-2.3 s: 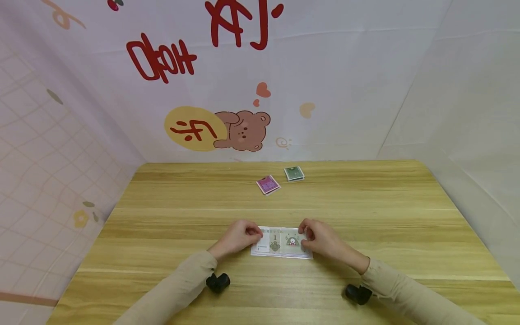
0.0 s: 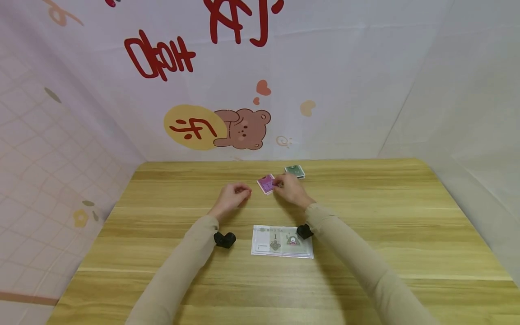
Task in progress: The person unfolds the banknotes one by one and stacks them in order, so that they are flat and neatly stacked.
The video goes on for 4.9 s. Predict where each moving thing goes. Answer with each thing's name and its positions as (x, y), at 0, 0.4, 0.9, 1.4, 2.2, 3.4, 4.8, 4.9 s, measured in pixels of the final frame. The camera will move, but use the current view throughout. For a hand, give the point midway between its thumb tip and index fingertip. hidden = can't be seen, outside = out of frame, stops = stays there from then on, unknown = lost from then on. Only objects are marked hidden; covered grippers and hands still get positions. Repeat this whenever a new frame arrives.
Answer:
purple banknote: (267, 184) (266, 188) (265, 192) (272, 195) (274, 196) (285, 212) stops
left hand: (250, 192) (253, 186) (256, 185) (264, 192) (265, 196) (286, 212) (266, 208) (265, 209)
right hand: (274, 187) (276, 190) (275, 192) (276, 194) (286, 194) (291, 207) (306, 209) (307, 210)

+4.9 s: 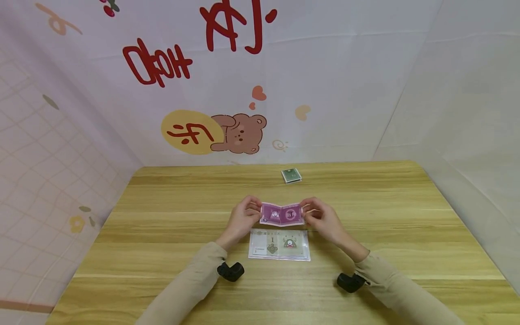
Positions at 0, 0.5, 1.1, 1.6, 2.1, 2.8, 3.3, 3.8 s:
purple banknote: (282, 214) (281, 220) (281, 231) (278, 240) stops
left hand: (262, 212) (259, 218) (259, 232) (258, 241) (258, 242) (260, 243) (259, 239) (258, 221)
right hand: (302, 212) (304, 220) (302, 232) (299, 240) (299, 241) (298, 241) (302, 241) (305, 215)

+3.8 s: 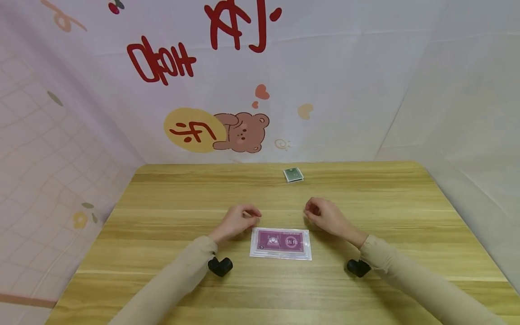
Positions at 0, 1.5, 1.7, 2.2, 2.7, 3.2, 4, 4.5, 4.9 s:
teal green banknote: (293, 174) (291, 185) (291, 187) (290, 190) (291, 192) (292, 197) (286, 198) (285, 207) (282, 214)
left hand: (260, 220) (264, 197) (267, 195) (280, 190) (284, 190) (286, 196) (280, 199) (278, 208) (275, 218)
right hand: (307, 214) (299, 187) (300, 189) (298, 192) (299, 194) (299, 196) (303, 201) (299, 210) (294, 217)

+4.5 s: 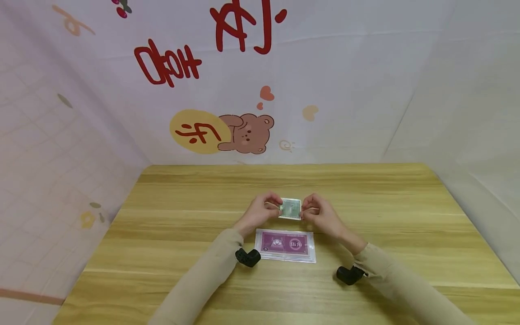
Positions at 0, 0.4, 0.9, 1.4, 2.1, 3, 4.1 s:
teal green banknote: (290, 209) (287, 215) (287, 222) (289, 223) (288, 222) (283, 237) (283, 242)
left hand: (283, 209) (280, 219) (287, 222) (288, 220) (272, 216) (262, 234) (264, 241)
right hand: (304, 212) (299, 218) (291, 225) (293, 223) (306, 221) (303, 238) (302, 243)

